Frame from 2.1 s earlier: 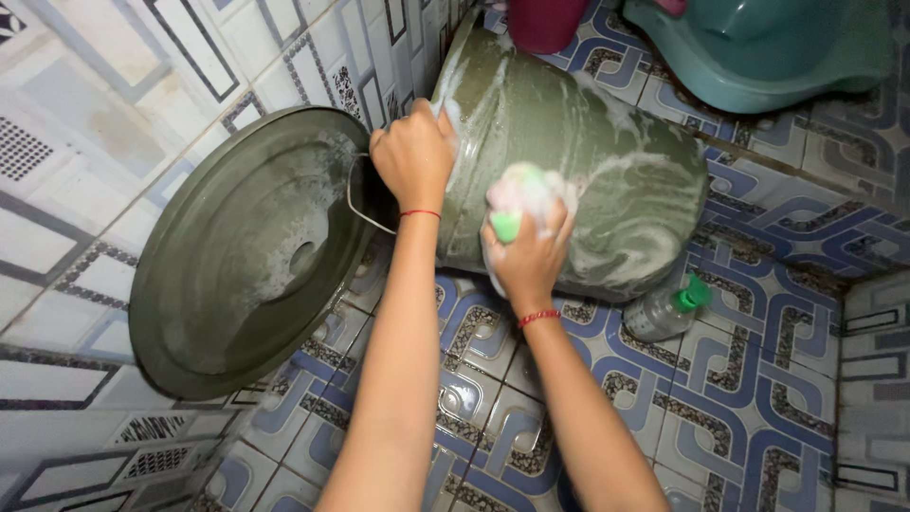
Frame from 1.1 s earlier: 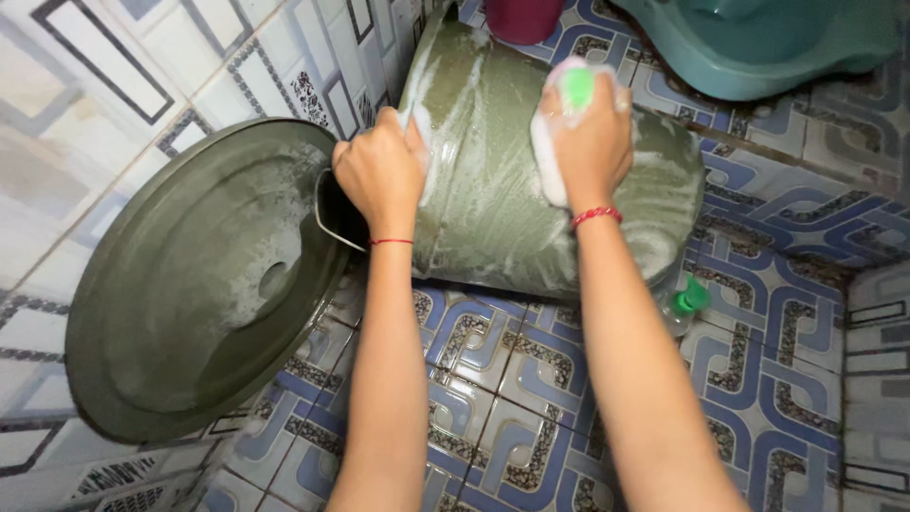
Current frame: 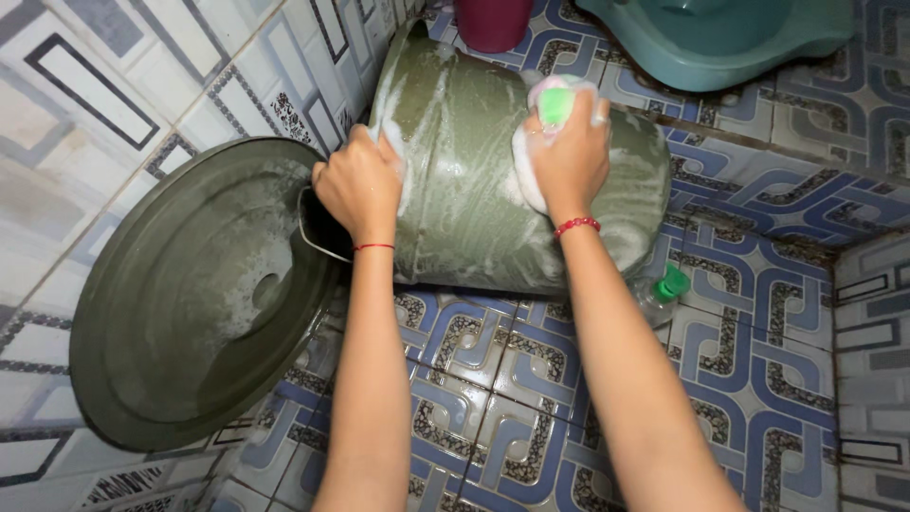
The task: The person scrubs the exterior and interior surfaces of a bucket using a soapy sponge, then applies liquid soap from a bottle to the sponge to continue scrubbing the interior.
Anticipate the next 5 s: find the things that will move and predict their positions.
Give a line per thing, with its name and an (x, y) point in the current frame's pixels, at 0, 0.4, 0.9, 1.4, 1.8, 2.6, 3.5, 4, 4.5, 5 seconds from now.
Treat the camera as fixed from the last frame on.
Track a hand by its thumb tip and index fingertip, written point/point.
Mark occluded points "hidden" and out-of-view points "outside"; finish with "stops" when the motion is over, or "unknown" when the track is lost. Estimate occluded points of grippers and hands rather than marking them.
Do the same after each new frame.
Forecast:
olive green bucket: (518, 168) (512, 174) (509, 177) (507, 179) (509, 166) (505, 172) (499, 178) (501, 178) (501, 169) (497, 172)
soapy green and pink sponge: (559, 105) (550, 144) (539, 223) (594, 138) (623, 91) (618, 125) (595, 235) (645, 164) (666, 100) (685, 126)
right hand: (531, 115)/(571, 95) (522, 164)/(564, 147) (505, 235)/(545, 218) (562, 139)/(606, 126) (592, 97)/(633, 84) (594, 136)/(635, 118) (568, 237)/(610, 224) (616, 168)/(659, 151) (642, 104)/(672, 97) (658, 133)/(695, 119)

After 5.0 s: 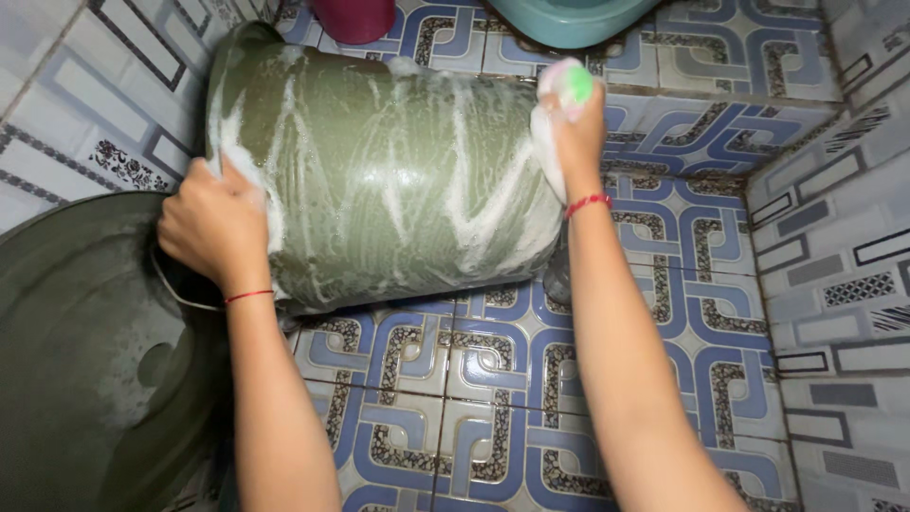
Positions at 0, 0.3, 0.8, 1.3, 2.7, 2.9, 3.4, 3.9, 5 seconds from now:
soapy green and pink sponge: (572, 84) (589, 144) (575, 207) (575, 163) (504, 112) (486, 154) (434, 212) (440, 130) (394, 85)
right hand: (547, 96)/(579, 75) (564, 149)/(608, 136) (548, 211)/(593, 203) (545, 168)/(601, 150) (483, 137)/(517, 100) (460, 179)/(501, 150) (408, 237)/(439, 208) (416, 158)/(447, 126) (378, 109)/(406, 63)

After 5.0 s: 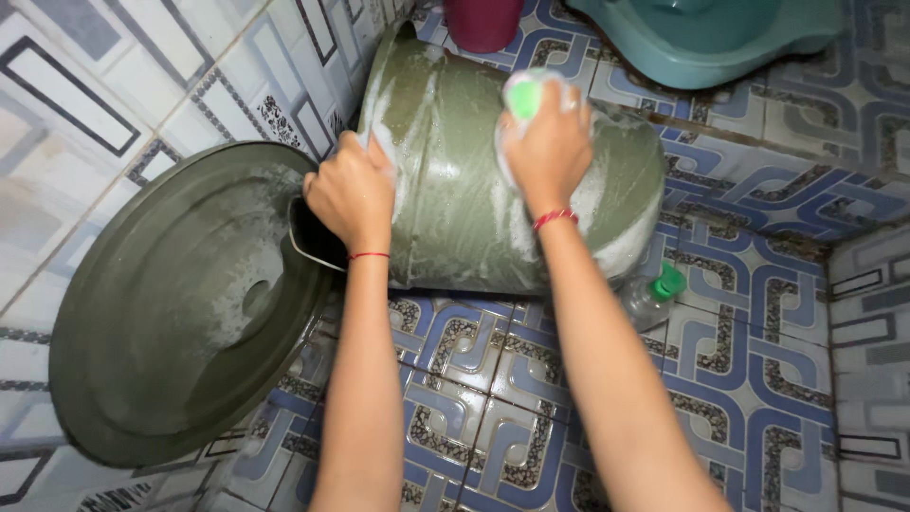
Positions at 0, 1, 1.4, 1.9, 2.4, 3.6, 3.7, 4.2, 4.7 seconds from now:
soapy green and pink sponge: (529, 98) (474, 140) (484, 73) (475, 42) (450, 87) (549, 113) (555, 109) (557, 105) (563, 130)
left hand: (371, 136)/(358, 160) (371, 139)/(360, 160) (376, 131)/(363, 157) (374, 130)/(363, 157) (373, 141)/(361, 164) (373, 163)/(360, 187) (377, 163)/(363, 189) (370, 164)/(354, 190) (377, 111)/(369, 155)
right hand: (508, 116)/(546, 81) (451, 162)/(489, 135) (464, 96)/(498, 60) (459, 63)/(491, 28) (432, 117)/(463, 73) (525, 131)/(569, 98) (530, 127)/(574, 96) (536, 123)/(577, 94) (534, 148)/(580, 122)

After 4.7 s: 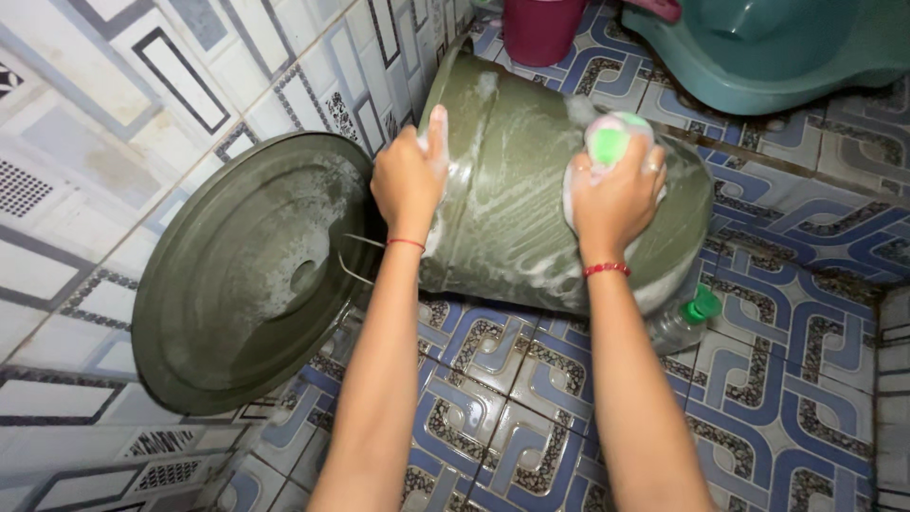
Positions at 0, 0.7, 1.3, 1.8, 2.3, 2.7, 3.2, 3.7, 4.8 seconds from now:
olive green bucket: (560, 192) (546, 197) (551, 187) (548, 187) (550, 171) (548, 169) (551, 178) (550, 187) (551, 169)
soapy green and pink sponge: (613, 142) (585, 183) (583, 207) (520, 183) (539, 77) (534, 60) (519, 110) (491, 222) (510, 52)
left hand: (440, 112)/(426, 153) (412, 164)/(406, 194) (424, 173)/(425, 188) (424, 169)/(426, 191) stops
right hand: (583, 158)/(631, 136) (558, 199)/(599, 179) (555, 218)/(594, 199) (494, 199)/(524, 179) (520, 90)/(557, 67) (520, 67)/(544, 59) (490, 112)/(536, 98) (465, 227)/(499, 218) (493, 49)/(524, 34)

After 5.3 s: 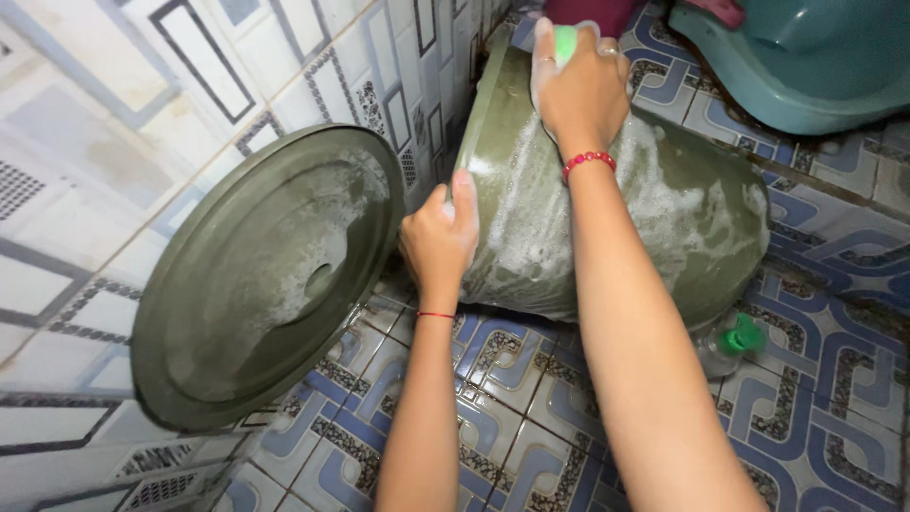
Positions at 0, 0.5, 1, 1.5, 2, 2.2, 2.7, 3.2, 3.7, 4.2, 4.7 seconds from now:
olive green bucket: (604, 192) (598, 204) (593, 210) (593, 210) (590, 200) (591, 195) (589, 180) (591, 181) (594, 195) (586, 204) (588, 204)
soapy green and pink sponge: (566, 46) (535, 100) (508, 189) (498, 239) (505, 164) (513, 127) (545, 46) (547, 52) (539, 128) (512, 255) (516, 241)
left hand: (464, 175)/(455, 195) (454, 179)/(456, 194) (443, 185)/(456, 208) (447, 183)/(451, 216) (449, 179)/(457, 194) (451, 179)/(457, 191) (460, 175)/(453, 197) (460, 176)/(455, 195) (458, 178)/(454, 195) (452, 183)/(449, 183) (467, 178)/(442, 201)
right hand: (545, 30)/(578, 37) (519, 101)/(530, 95) (482, 208)/(495, 191) (463, 257)/(473, 245) (495, 155)/(521, 149) (504, 120)/(529, 111) (532, 36)/(568, 17) (536, 57)/(551, 41) (530, 123)/(553, 111) (491, 259)/(511, 246) (498, 241)/(523, 228)

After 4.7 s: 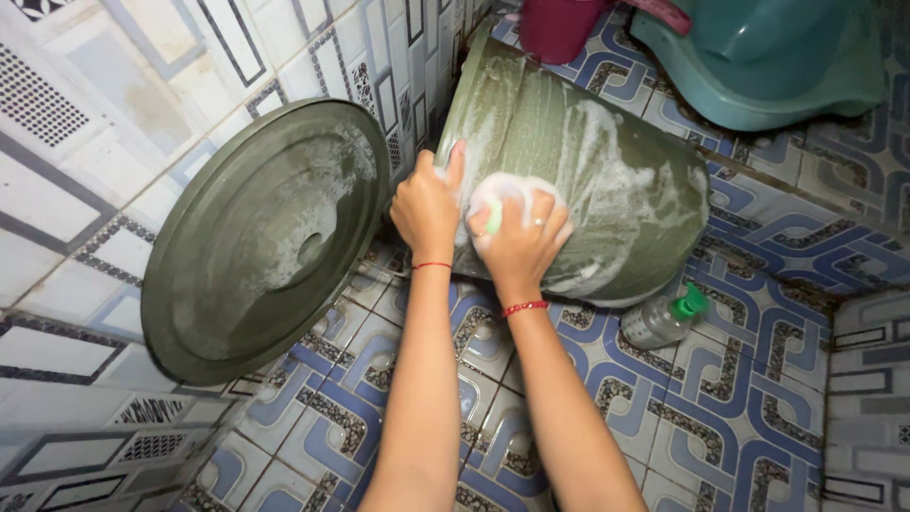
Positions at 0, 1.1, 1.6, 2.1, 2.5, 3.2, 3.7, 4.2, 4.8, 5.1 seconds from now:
olive green bucket: (566, 174) (562, 151) (565, 159) (569, 174) (565, 188) (564, 178) (571, 170) (569, 168) (571, 179) (565, 180)
soapy green and pink sponge: (502, 206) (566, 46) (570, 61) (579, 115) (579, 148) (577, 195) (652, 145) (675, 135) (562, 132) (525, 138)
left hand: (459, 148)/(434, 171) (446, 149)/(427, 165) (445, 153)/(428, 167) (447, 155)/(429, 152) (458, 132)/(436, 134) (457, 116)/(438, 124) stops
right hand: (486, 207)/(509, 195) (555, 37)/(575, 36) (559, 55)/(581, 50) (569, 112)/(596, 105) (569, 150)/(596, 141) (561, 190)/(589, 186) (638, 144)/(669, 135) (663, 131)/(694, 129) (543, 134)/(573, 124) (506, 139)/(535, 131)

